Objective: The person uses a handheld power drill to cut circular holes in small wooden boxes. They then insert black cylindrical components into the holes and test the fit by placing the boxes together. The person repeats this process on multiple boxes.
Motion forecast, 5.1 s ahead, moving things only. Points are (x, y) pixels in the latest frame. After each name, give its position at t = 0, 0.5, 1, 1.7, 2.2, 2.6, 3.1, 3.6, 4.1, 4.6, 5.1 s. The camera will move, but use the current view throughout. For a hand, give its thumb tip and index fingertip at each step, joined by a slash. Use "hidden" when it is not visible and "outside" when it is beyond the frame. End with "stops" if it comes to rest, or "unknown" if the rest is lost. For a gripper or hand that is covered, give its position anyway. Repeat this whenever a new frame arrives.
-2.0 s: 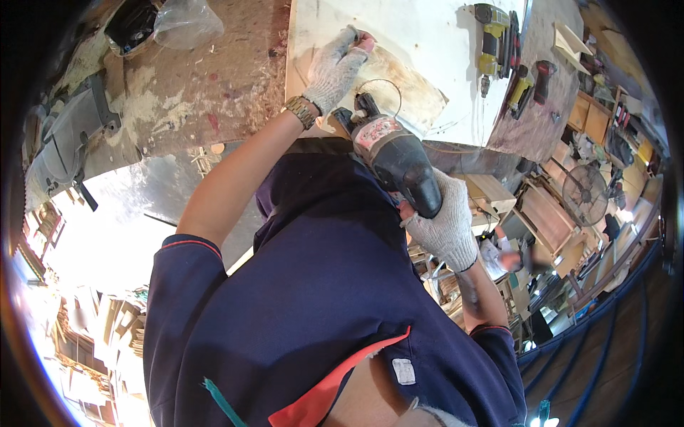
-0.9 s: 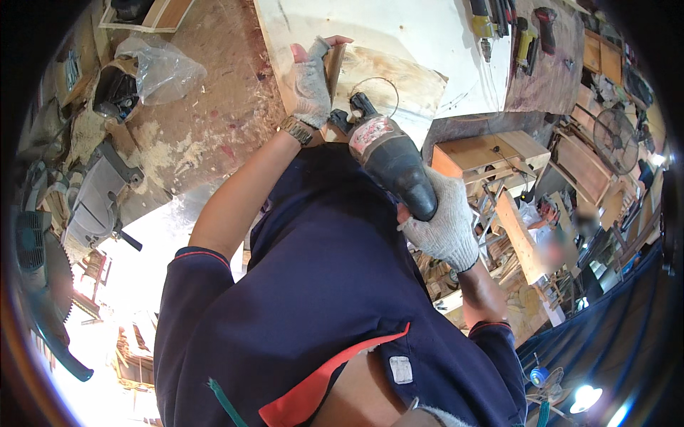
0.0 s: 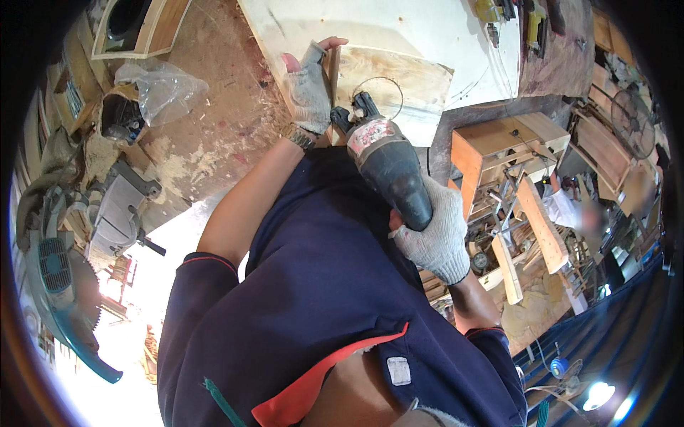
dark blue electric jigsaw: (385, 159) (381, 158) (378, 156) (371, 159) (370, 156) (370, 153) (461, 198) (531, 171) (560, 134) (561, 122) (546, 114)
plywood box with round hole: (401, 89) (404, 91) (406, 88) (412, 85) (411, 85) (409, 86) (384, 97) (402, 104) (374, 93) (363, 75) (386, 55)
left hand: (280, 52)/(341, 43) (277, 52)/(340, 44) (279, 51)/(339, 44) (279, 50)/(337, 45) (274, 49)/(331, 44) (268, 48)/(325, 47) (227, 58)/(258, 48) (382, 127)/(370, 121) (389, 98)/(361, 102) (404, 76)/(366, 81) (428, 88)/(409, 70)
right hand: (396, 217)/(403, 186) (388, 222)/(391, 202) (382, 224)/(385, 209) (359, 235)/(382, 200) (369, 225)/(377, 196) (364, 222)/(376, 194) (460, 239)/(471, 208) (521, 176)/(524, 158) (556, 131)/(554, 124) (567, 122)/(566, 116) (541, 121)/(544, 106)

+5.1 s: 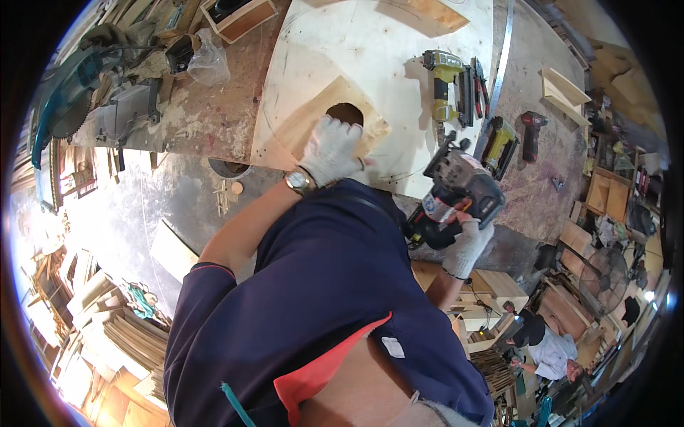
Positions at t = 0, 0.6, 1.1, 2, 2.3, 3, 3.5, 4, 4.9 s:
dark blue electric jigsaw: (457, 192) (417, 157) (411, 132) (416, 143) (415, 131) stops
plywood box with round hole: (338, 117) (302, 86) (301, 110) (313, 64) (313, 64) (313, 64) (318, 68) (307, 65) (305, 66)
black flanged plastic cylinder: (228, 4) (228, 4) (228, 4) (244, 3) outside (294, 68) (290, 60) (250, 48) (232, 68)
left hand: (361, 159)/(351, 138) (326, 126)/(321, 97) (308, 155)/(310, 140) (239, 7)/(217, 8) outside (276, 61)/(283, 49) (269, 52)/(272, 42) (225, 57)/(228, 49) (210, 87)/(213, 76)
right hand: (459, 212)/(468, 200) (429, 177)/(433, 163) (443, 143)/(434, 134) (428, 179)/(435, 183) (426, 180)/(450, 184) (335, 77)/(340, 72) (321, 62)/(321, 58) (319, 89)/(317, 88) (333, 96)/(336, 95)

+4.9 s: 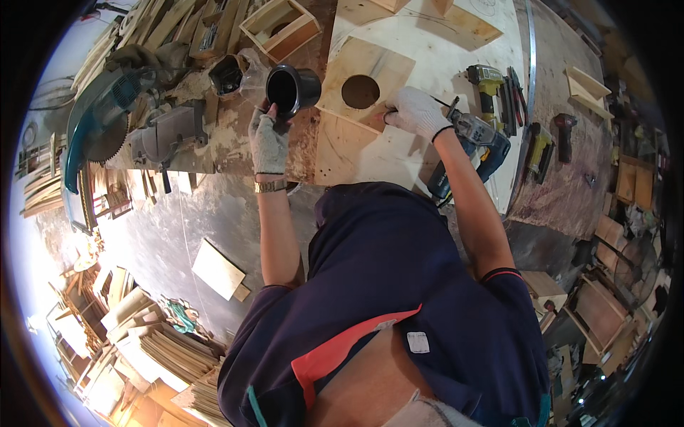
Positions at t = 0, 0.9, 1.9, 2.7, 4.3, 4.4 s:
black flanged plastic cylinder: (292, 89) (352, 84) (360, 85) (360, 87) (357, 103) (357, 102)
left hand: (269, 108)/(270, 96) (332, 86)/(332, 78) (343, 85)/(340, 76) (338, 77)/(343, 84) (350, 106)/(332, 102) (349, 107)/(332, 101)
right hand: (393, 115)/(395, 114) (383, 57)/(379, 68) (378, 81)/(374, 79) (372, 66)/(379, 84) (361, 83)/(357, 51) (361, 83)/(357, 51)

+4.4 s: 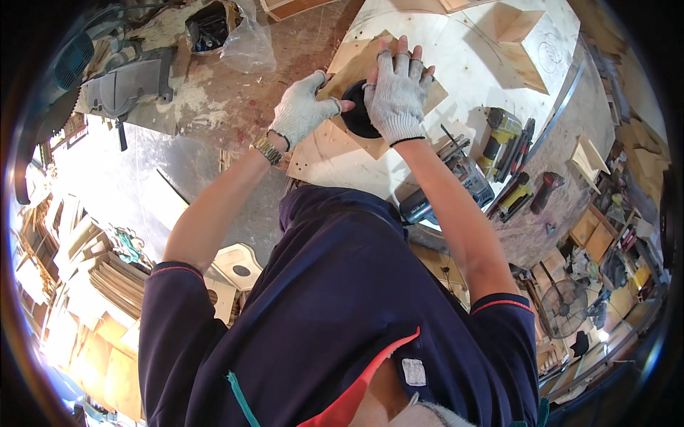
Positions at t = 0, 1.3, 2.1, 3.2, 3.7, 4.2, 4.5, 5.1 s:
plywood box with round hole: (369, 91) (364, 131) (361, 137) (359, 137) (337, 123) (339, 110) (344, 107) (355, 118)
black flanged plastic cylinder: (362, 109) (353, 162) (352, 167) (345, 168) (330, 156) (323, 141) (325, 132) (332, 141)
left hand: (351, 106)/(331, 85) (340, 147)/(329, 143) (336, 157)/(324, 152) (330, 163)/(326, 169) (314, 146)/(317, 124) (314, 136)/(311, 107) (317, 129)/(314, 109) (322, 139)/(316, 118)
right hand: (373, 77)/(385, 40) (367, 151)/(378, 144) (367, 157)/(370, 143) (361, 171)/(365, 179) (337, 143)/(356, 137) (331, 129)/(345, 119) (334, 116)/(347, 108) (343, 153)/(351, 142)

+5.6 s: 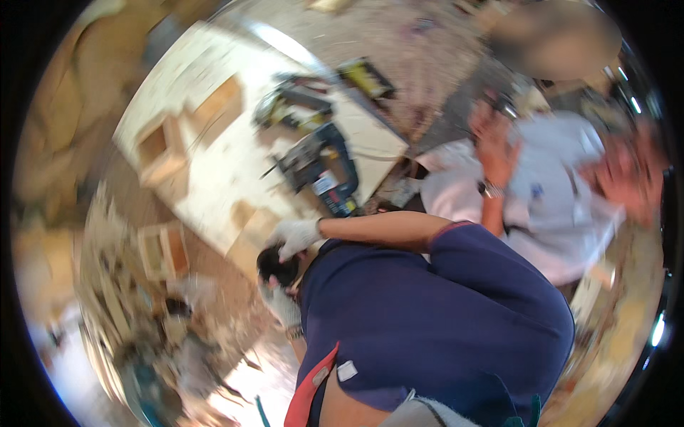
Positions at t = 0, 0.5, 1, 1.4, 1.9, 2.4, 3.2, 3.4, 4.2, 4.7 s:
dark blue electric jigsaw: (320, 169) (320, 169) (320, 169) (320, 169) (320, 169) (320, 169) (320, 169) (320, 169) (328, 173) (298, 202)
plywood box with round hole: (262, 243) (263, 243) (263, 241) (261, 242) (261, 243) (259, 244) (272, 244) (273, 245) (276, 232) (275, 233)
black flanged plastic cylinder: (278, 266) (281, 260) (281, 261) (279, 263) (279, 262) (280, 261) (237, 136) (235, 143) stops
left hand: (272, 275)/(262, 271) (282, 271)/(266, 260) (282, 270)/(265, 261) (282, 272)/(267, 261) (283, 274)/(268, 261) (282, 276)/(271, 264) (277, 265)/(259, 272) (277, 268)/(256, 272) (237, 235)/(221, 225) (237, 242)/(229, 238)
right hand: (283, 259)/(268, 253) (287, 249)/(278, 243) (287, 251)/(276, 248) (284, 255)/(275, 250) (285, 256)/(283, 251) (283, 247)/(279, 246) (252, 125)/(256, 123) (281, 118)/(288, 98) (348, 138)/(339, 144) (338, 193)/(325, 171)

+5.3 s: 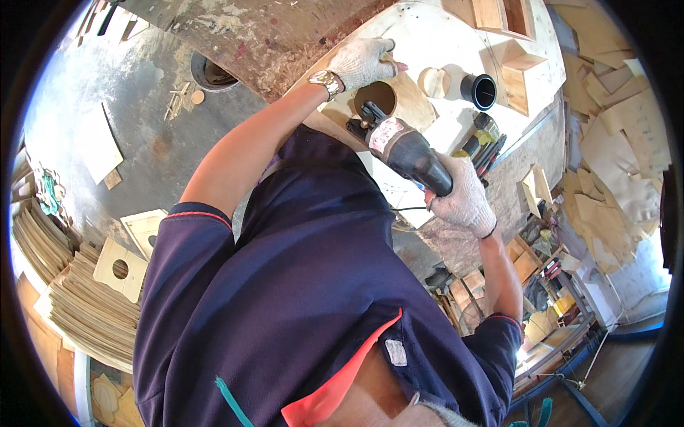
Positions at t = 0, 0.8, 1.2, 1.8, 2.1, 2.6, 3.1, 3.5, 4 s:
dark blue electric jigsaw: (401, 149) (397, 151) (394, 152) (388, 152) (386, 153) (383, 156) (378, 158) (375, 159) (366, 160)
left hand: (403, 73)/(387, 49) (406, 69)/(386, 58) (408, 70)/(386, 59) (407, 71)/(386, 57) (407, 73)/(386, 58) (407, 73)/(388, 60) (401, 63)/(385, 62) (393, 51)/(385, 59) (391, 57)/(380, 60)
right hand: (430, 192)/(425, 157) (424, 190)/(422, 164) (419, 192)/(414, 170) (404, 195)/(409, 183) (398, 196)/(402, 179) (393, 197)/(395, 176) (381, 198)/(387, 184) (378, 198)/(383, 179) (367, 197)/(377, 177)

